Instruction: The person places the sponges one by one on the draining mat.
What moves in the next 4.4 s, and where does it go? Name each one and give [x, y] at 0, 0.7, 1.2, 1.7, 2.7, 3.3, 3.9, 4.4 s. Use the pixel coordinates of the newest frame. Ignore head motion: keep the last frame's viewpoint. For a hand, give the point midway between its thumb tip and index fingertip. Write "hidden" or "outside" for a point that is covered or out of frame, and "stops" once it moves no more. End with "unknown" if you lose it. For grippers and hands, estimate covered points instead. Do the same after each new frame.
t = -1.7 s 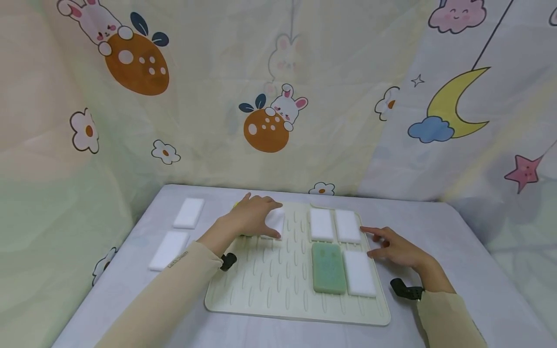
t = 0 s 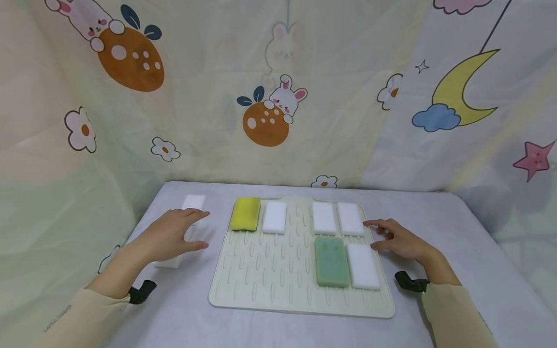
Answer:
white rectangular sponge: [172, 248] [172, 248] [172, 247] [174, 246] [178, 246] [199, 247] [218, 250] [229, 253]
left hand: [207, 232] [185, 251] [183, 253] [187, 252] [189, 252] [212, 250] [230, 253] [241, 255]

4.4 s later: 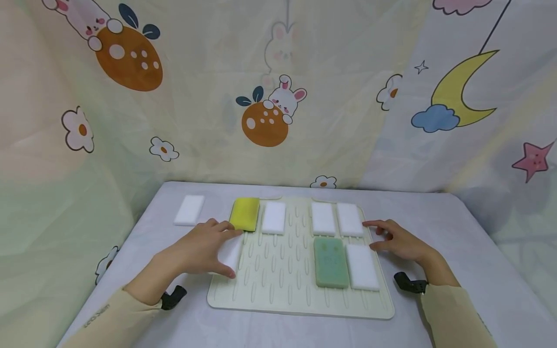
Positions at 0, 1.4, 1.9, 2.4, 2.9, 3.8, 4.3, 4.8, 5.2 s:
left hand: [239, 256] [250, 262] [249, 262] [217, 224] [201, 214] [201, 214] [200, 214] [205, 215] [208, 219]

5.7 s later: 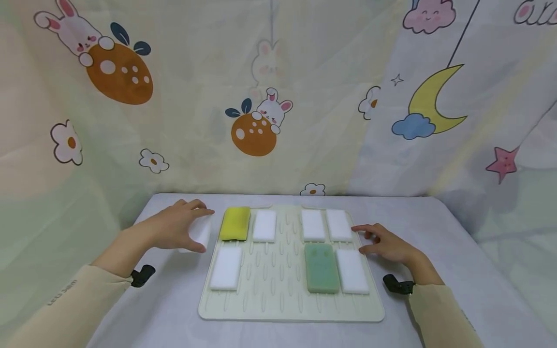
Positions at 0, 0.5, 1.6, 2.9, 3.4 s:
white rectangular sponge: [198, 231] [219, 239] [250, 258] [261, 266] [260, 267]
left hand: [211, 233] [231, 243] [263, 261] [275, 270] [275, 271]

